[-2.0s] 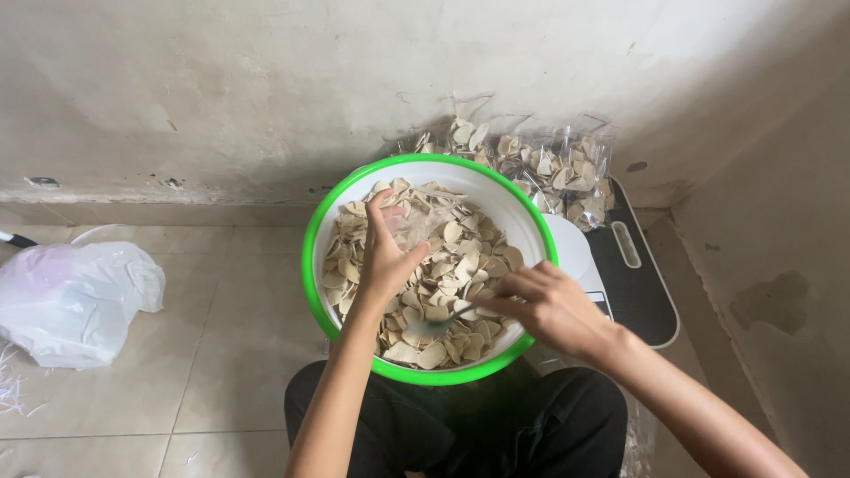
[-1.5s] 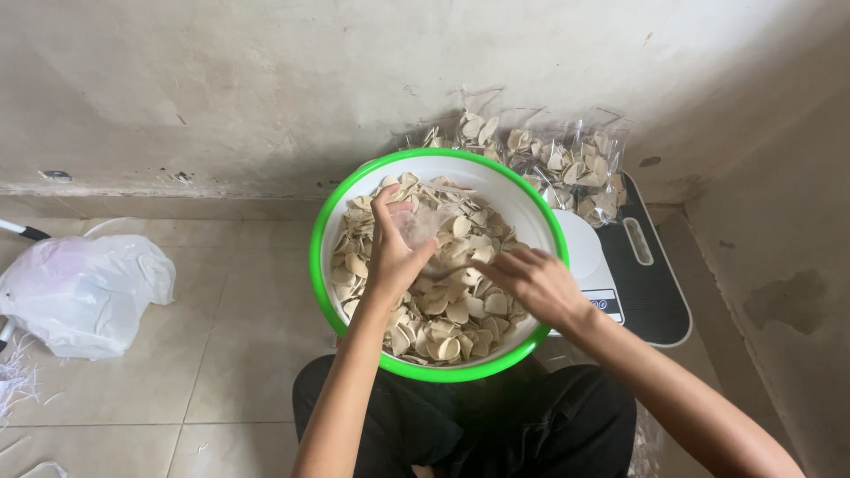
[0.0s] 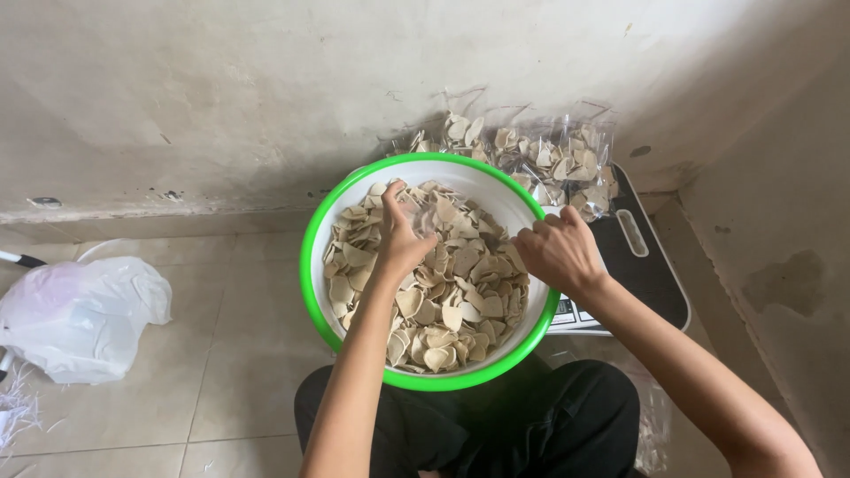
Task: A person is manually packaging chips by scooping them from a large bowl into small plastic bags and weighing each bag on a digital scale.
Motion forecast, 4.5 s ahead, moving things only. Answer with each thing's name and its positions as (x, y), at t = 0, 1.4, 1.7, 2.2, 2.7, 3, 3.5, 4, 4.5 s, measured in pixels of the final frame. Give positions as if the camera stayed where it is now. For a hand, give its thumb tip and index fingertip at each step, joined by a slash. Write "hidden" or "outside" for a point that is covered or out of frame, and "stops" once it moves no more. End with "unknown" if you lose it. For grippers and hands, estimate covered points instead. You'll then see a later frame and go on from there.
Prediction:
metal spoon: (505, 243) (497, 230) (482, 248) (460, 276) (464, 165) (497, 124) (462, 236) (462, 249) (478, 257)
left hand: (429, 240)/(402, 186) (427, 228)/(389, 172) (426, 229)/(390, 171) (426, 229)/(394, 169) stops
right hand: (527, 238)/(533, 245) (526, 225)/(531, 219) (476, 268)/(479, 263) (492, 264)/(493, 267) (501, 160)/(507, 154) (535, 129)/(545, 129) (475, 235)/(465, 232) (478, 254)/(464, 250) (508, 245)/(491, 247)

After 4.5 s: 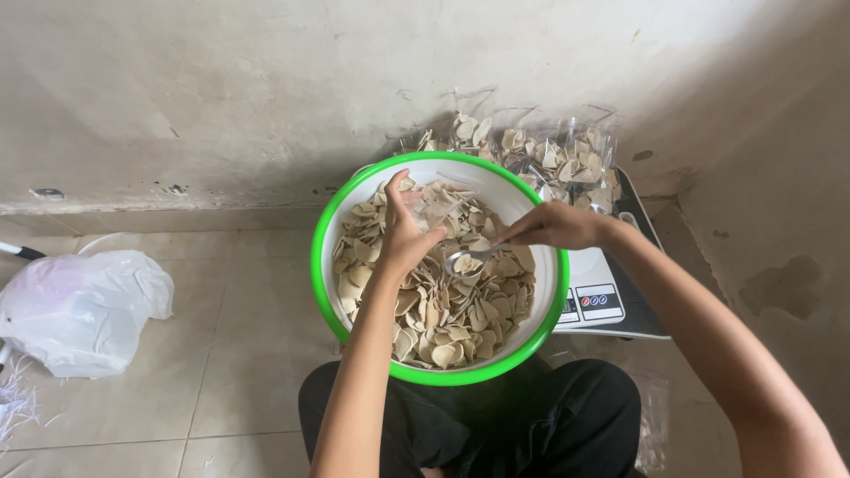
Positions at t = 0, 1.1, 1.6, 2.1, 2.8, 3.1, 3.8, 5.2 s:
metal spoon: (485, 254) hidden (478, 284) (482, 264) (517, 130) (507, 177) (488, 270) (470, 240)
right hand: (515, 242)/(497, 244) (498, 264)/(485, 265) (493, 285)/(479, 280) (510, 251)/(493, 255) (548, 138)/(542, 133) (508, 249)/(501, 252) (513, 261)/(495, 266) (497, 238)/(485, 241)

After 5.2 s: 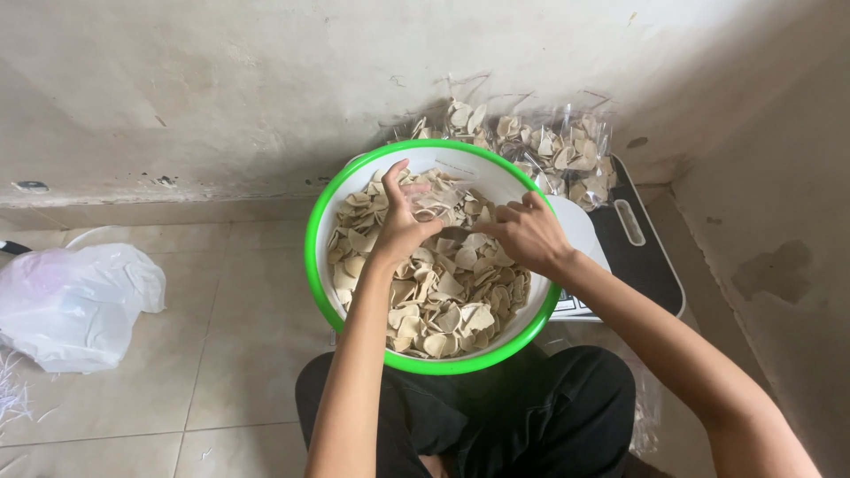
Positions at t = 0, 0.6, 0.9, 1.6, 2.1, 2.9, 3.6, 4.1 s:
metal spoon: (466, 231) hidden hidden (477, 145) (526, 147) (509, 174) (492, 202) (472, 147)
right hand: (494, 228)/(481, 232) (492, 281)/(477, 281) (492, 278)/(480, 274) (508, 148)/(491, 142) (561, 152)/(552, 149) (476, 286)/(457, 286) (532, 202)/(512, 201) (508, 159)/(495, 145)

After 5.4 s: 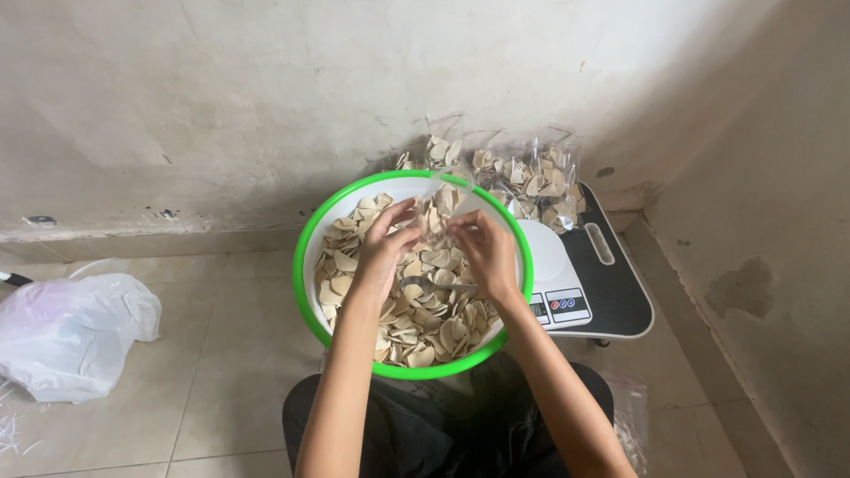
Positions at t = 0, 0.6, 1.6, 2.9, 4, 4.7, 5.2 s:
small clear plastic bag: (437, 214) (450, 251) (425, 203) (462, 246) (533, 249) stops
left hand: (426, 230)/(417, 199) (429, 262)/(429, 256) (438, 216)/(421, 180) (452, 219)/(441, 211) (383, 453)/(373, 417) (434, 427)/(439, 419) (433, 436)/(432, 414)
right hand: (451, 229)/(452, 224) (473, 263)/(476, 261) (451, 208)/(454, 202) (487, 225)/(484, 218) (593, 268)/(588, 269) (444, 418)/(432, 422) (443, 386)/(449, 385)

